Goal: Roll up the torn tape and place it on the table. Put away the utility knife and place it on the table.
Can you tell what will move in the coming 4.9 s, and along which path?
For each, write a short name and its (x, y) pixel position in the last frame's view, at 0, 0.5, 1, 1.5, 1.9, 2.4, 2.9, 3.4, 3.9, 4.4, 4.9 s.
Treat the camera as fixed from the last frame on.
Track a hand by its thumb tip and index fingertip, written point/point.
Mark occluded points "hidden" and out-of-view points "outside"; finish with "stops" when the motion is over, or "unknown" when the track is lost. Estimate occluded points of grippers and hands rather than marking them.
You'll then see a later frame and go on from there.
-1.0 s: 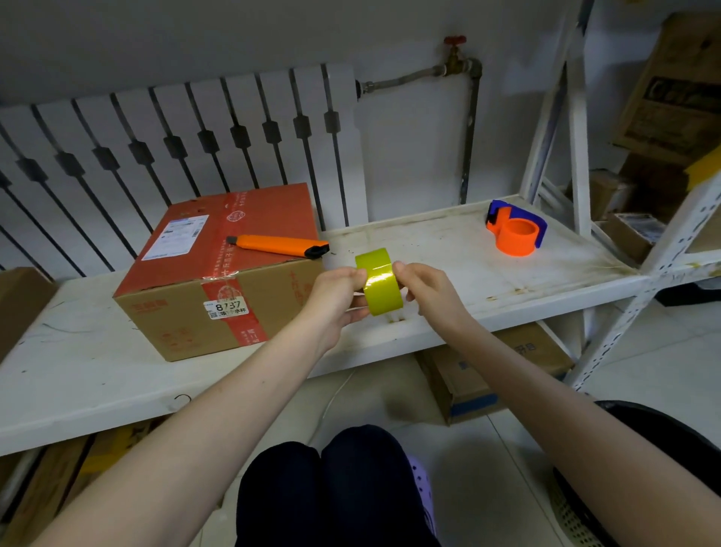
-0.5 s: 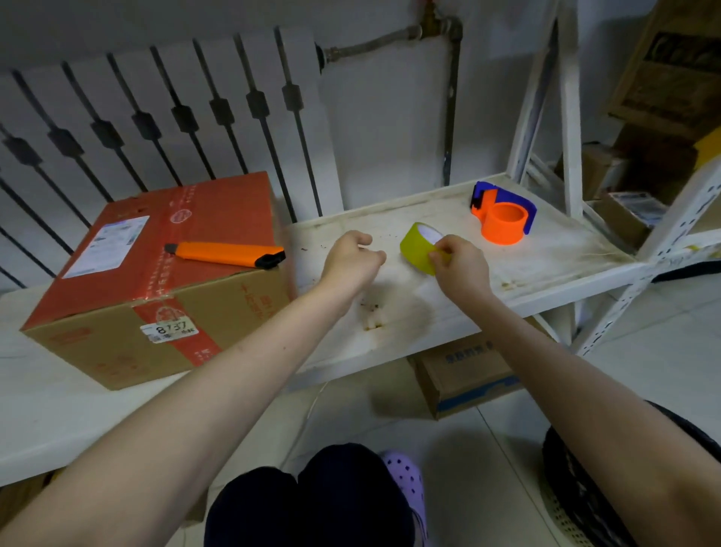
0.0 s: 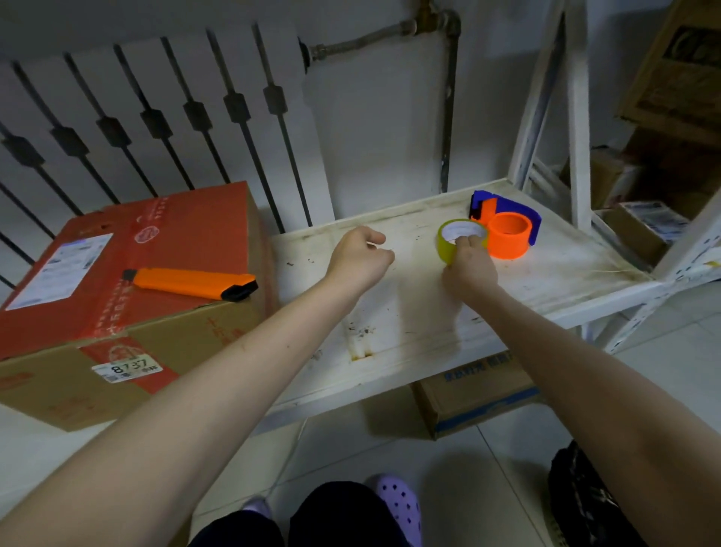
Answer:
orange utility knife: (191, 283) (191, 283) (252, 261) (290, 295) (297, 309) (292, 325) (281, 323) (276, 328) (271, 332) (270, 334) (309, 315)
left hand: (389, 250)/(384, 236) (247, 223)/(258, 203) (191, 286)/(197, 291) (253, 273)/(271, 275) (267, 274)/(284, 283) (265, 275)/(280, 292) (255, 263)/(276, 281) (245, 265)/(277, 276) (239, 270)/(276, 274) (243, 273)/(268, 277) (282, 266)/(302, 272)
right hand: (458, 271)/(461, 245) (271, 259)/(269, 253) (283, 261)/(276, 279) (309, 295)/(289, 332) (292, 296)/(289, 345) (287, 313)/(279, 355) (284, 310)/(273, 353) (279, 321)/(267, 354) (270, 342)/(261, 357) (285, 343)/(267, 353) (350, 344)/(318, 337)

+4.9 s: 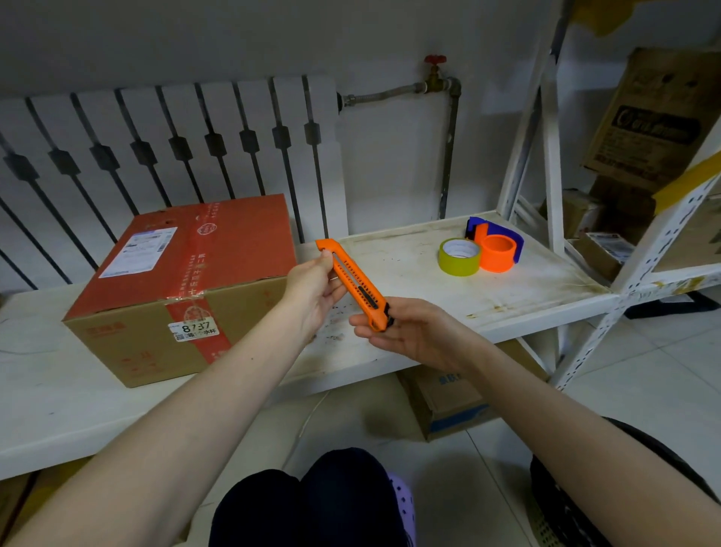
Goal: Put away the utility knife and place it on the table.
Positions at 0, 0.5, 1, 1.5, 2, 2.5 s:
orange utility knife: (355, 284) (379, 276) (413, 251) (416, 264) stops
left hand: (330, 252)/(345, 258) (353, 258)/(367, 266) (368, 249)/(371, 249) (360, 251)/(366, 250) (366, 258)/(372, 258) (344, 251)/(351, 249)
right hand: (383, 309)/(358, 303) (408, 287)/(383, 277) (414, 274)/(417, 260) (424, 282)/(423, 275) (430, 270)/(428, 268) (368, 266)/(358, 264)

